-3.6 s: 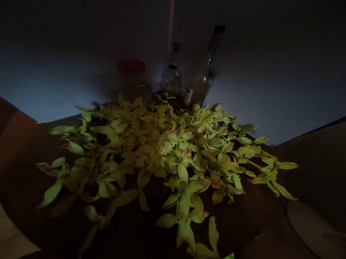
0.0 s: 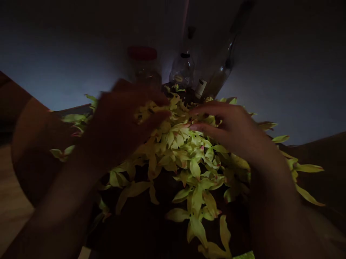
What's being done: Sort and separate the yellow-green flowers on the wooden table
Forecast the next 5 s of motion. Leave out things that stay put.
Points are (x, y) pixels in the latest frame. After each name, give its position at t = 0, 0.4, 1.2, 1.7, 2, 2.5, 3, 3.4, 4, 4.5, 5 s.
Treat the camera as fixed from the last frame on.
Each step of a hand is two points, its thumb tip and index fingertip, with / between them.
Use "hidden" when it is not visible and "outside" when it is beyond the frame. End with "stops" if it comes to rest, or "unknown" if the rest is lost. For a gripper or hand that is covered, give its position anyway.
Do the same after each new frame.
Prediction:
yellow-green flower: hidden (182, 115) (183, 109) (179, 111) (182, 110) (202, 96) (181, 108) (177, 108) (177, 110) (205, 100) (182, 105)
left hand: (171, 114)/(167, 106) (194, 130)/(185, 120) (186, 117)/(183, 116) (181, 120)/(176, 123) (183, 119)/(181, 118) (155, 95)/(155, 97) (173, 113)/(176, 108) (176, 116)/(176, 110) (176, 113)/(169, 106) (133, 78)/(136, 82) (181, 109)/(179, 110)
right hand: (193, 126)/(188, 119) (183, 120)/(183, 109) (185, 109)/(183, 99) (184, 116)/(189, 113) (185, 116)/(191, 110) (206, 104)/(200, 89) (176, 114)/(176, 111) (179, 111)/(174, 114) (181, 112)/(177, 116) (202, 100)/(200, 101) (179, 112)/(181, 114)

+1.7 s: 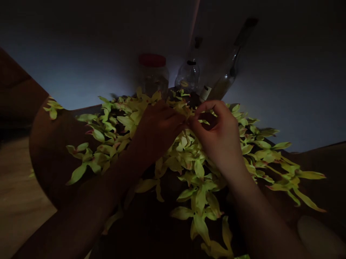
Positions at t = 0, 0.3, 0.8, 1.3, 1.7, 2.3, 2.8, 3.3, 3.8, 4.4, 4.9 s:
yellow-green flower: (187, 114) (190, 114) (209, 102) (189, 112) (185, 112) (185, 114) (211, 106) (190, 109) (183, 111) (183, 110) (203, 106)
left hand: (188, 122)/(183, 125) (191, 122)/(188, 121) (166, 99)/(165, 102) (181, 116)/(184, 112) (184, 119)/(185, 114) (184, 116)/(178, 110) (148, 84)/(150, 88) (190, 113)/(187, 114) (189, 119)/(183, 121) (187, 116)/(181, 117) (162, 96)/(161, 99)
right hand: (191, 119)/(196, 117) (192, 120)/(198, 114) (212, 109)/(208, 96) (185, 117)/(185, 115) (188, 115)/(183, 117) (189, 115)/(186, 119) (209, 105)/(207, 107) (187, 115)/(189, 118) (186, 121)/(184, 123) (185, 120)/(187, 125) (198, 107)/(198, 113)

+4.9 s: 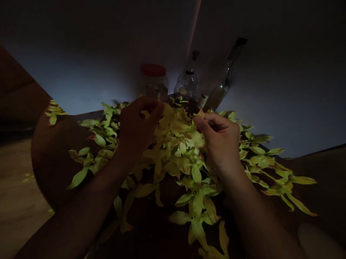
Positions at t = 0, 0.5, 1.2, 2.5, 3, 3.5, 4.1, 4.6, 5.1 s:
yellow-green flower: (200, 115) (186, 122) (183, 125) (181, 129) hidden hidden hidden hidden hidden
yellow-green flower with red tips: hidden hidden hidden hidden (191, 154) (194, 145) (194, 146) (200, 145) (224, 134)
left hand: (162, 105)/(161, 108) (177, 116)/(173, 106) (184, 126)/(182, 127) (176, 115)/(172, 111) (186, 162)/(191, 148) (199, 146)/(196, 143) (198, 144)/(194, 144) (204, 154)/(195, 145) (171, 115)/(167, 109)
right hand: (195, 116)/(195, 121) (187, 123)/(188, 125) (182, 129)/(185, 134) (183, 130)/(192, 139) (196, 171)/(190, 166) (195, 153)/(186, 147) (198, 148)/(191, 147) (196, 149)/(199, 155) (217, 136)/(214, 140)

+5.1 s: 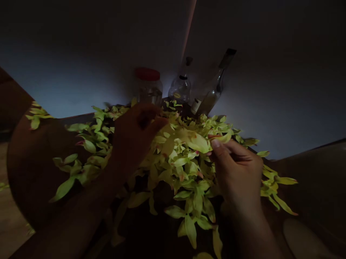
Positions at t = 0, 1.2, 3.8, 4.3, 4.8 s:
yellow-green flower with red tips: (216, 140) (214, 155) (212, 188) hidden hidden
yellow-green flower with long spread petals: (188, 217) (188, 217) (188, 217) (200, 228) (215, 241)
left hand: (165, 121)/(161, 115) (151, 106)/(150, 109) unknown
right hand: (209, 142)/(207, 146) (206, 145)/(208, 145) (221, 194)/(214, 191) (211, 217)/(201, 195) (212, 233)/(208, 193)

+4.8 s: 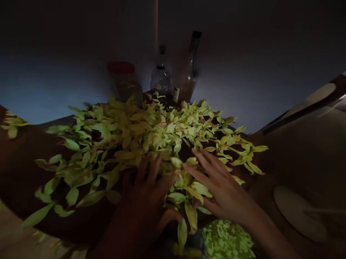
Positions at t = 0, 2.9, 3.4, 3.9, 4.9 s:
small yellow-green flower: hidden hidden hidden (197, 211) (160, 119)

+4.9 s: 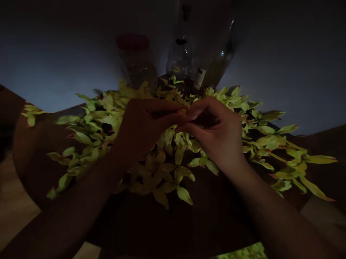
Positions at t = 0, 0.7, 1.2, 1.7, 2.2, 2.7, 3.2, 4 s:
small yellow-green flower: (185, 115) (186, 115) (183, 111) (185, 105) (187, 105) (188, 110) stops
left hand: (185, 116)/(189, 110) (185, 113)/(191, 109) (183, 109)/(186, 103) (184, 104)/(184, 105) (184, 113)/(190, 101) (182, 114)/(188, 110) (184, 116)/(187, 111) (190, 119)/(186, 109)
right hand: (179, 121)/(188, 120) (183, 120)/(193, 117) (185, 117)/(191, 113) (187, 112)/(186, 109) (188, 107)/(191, 109) (182, 113)/(188, 112) (179, 120)/(191, 116) (183, 115)/(193, 115)

